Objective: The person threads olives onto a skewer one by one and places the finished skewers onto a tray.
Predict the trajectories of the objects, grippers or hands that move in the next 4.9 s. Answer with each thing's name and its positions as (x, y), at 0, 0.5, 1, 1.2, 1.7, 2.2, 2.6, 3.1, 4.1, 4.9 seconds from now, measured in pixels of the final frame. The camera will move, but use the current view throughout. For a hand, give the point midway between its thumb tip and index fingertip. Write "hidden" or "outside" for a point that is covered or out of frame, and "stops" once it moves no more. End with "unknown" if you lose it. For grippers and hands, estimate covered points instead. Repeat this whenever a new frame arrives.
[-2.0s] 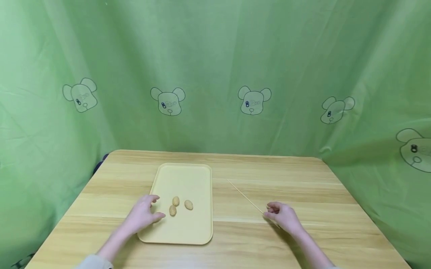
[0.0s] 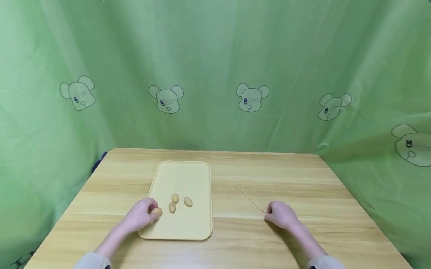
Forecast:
thin wooden skewer: (253, 202) (251, 198) (249, 188) (249, 188) (241, 196) (237, 200) stops
tan olive: (156, 213) (156, 209) (160, 198) (164, 195) (175, 189) (184, 190) (185, 191) (186, 191) (189, 194) (187, 195)
left hand: (170, 211) (171, 208) (175, 195) (179, 192) (190, 186) (198, 188) (199, 190) (199, 190) (203, 193) (200, 194)
right hand: (277, 214) (273, 205) (273, 200) (276, 200) (270, 205) (269, 207) (269, 209) (269, 210) (273, 206) (274, 206)

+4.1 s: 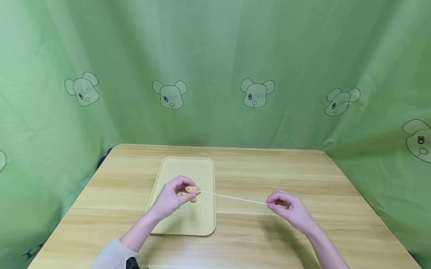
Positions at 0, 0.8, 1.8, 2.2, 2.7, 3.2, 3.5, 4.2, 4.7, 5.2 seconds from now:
thin wooden skewer: (243, 200) (243, 199) (241, 201) (239, 201) (235, 199) (238, 199) (238, 199) (234, 199) (231, 198) (230, 198)
tan olive: (193, 190) (191, 191) (193, 195) (194, 197) (195, 197) (196, 195) (196, 195) (195, 198) (198, 197) (201, 198)
left hand: (206, 190) (204, 190) (206, 195) (208, 196) (209, 196) (210, 195) (209, 195) (207, 197) (210, 196) (213, 198)

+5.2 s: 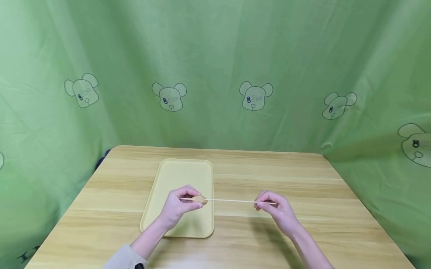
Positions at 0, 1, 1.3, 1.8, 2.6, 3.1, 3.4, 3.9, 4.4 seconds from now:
thin wooden skewer: (228, 200) (225, 202) (223, 202) (221, 201) (216, 200) (213, 201) (212, 201) (208, 202) (207, 203)
tan olive: (199, 200) (202, 202) (203, 202) (203, 201) (203, 200) (205, 201) (206, 202) (208, 203) (209, 204)
left hand: (211, 199) (215, 202) (214, 203) (215, 201) (215, 201) (217, 202) (219, 202) stops
right hand: (268, 203) (264, 205) (262, 205) (260, 203) (254, 203) (252, 203) (251, 204) (247, 205) (244, 206)

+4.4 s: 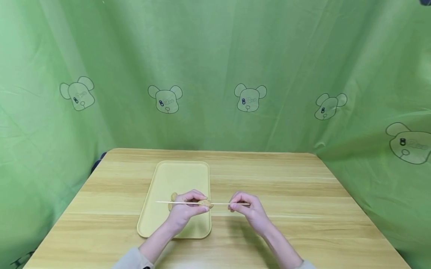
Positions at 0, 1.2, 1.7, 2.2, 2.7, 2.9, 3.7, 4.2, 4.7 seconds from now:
thin wooden skewer: (203, 203) (201, 204) (204, 205) (204, 203) (217, 201) (222, 200) (228, 196) stops
tan olive: (205, 204) (206, 205) (210, 206) (211, 205) (224, 205) (228, 204) (232, 199) stops
left hand: (217, 203) (219, 205) (222, 205) (222, 202) (210, 203) (198, 200) (182, 200) stops
right hand: (241, 205) (238, 207) (242, 208) (241, 207) (253, 204) (256, 204) (260, 202) stops

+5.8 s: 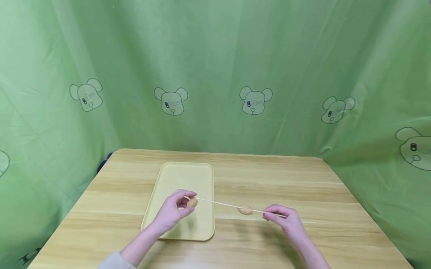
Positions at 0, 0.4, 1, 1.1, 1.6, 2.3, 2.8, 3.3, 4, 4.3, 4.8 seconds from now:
thin wooden skewer: (241, 208) (243, 209) (247, 212) (247, 212) (249, 211) (249, 213) (249, 213) (248, 213) (245, 212) stops
tan olive: (245, 210) (248, 212) (253, 215) (253, 215) (254, 213) (255, 215) (255, 215) (254, 216) (251, 215) stops
right hand: (274, 212) (277, 213) (282, 216) (282, 215) (283, 215) (284, 217) (284, 217) (282, 217) (280, 217) (278, 216) (277, 214)

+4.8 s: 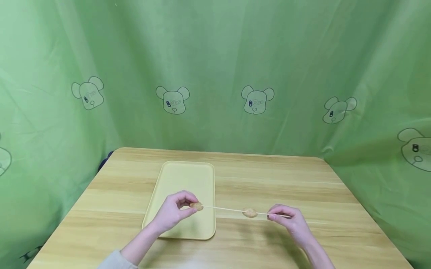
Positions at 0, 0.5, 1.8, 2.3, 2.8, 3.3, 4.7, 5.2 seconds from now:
thin wooden skewer: (243, 211) (242, 211) (240, 209) (241, 208) (243, 210) (242, 209) (233, 209) (229, 207)
tan olive: (250, 213) (248, 212) (247, 211) (247, 210) (250, 212) (249, 210) (240, 210) (236, 209)
tan olive: (197, 206) (198, 206) (200, 203) (201, 202) (203, 204) (206, 207) stops
left hand: (209, 205) (209, 205) (211, 201) (212, 201) (214, 204) (216, 206) stops
right hand: (278, 214) (278, 213) (276, 214) (276, 214) (279, 215) (278, 214) (269, 212) (265, 211)

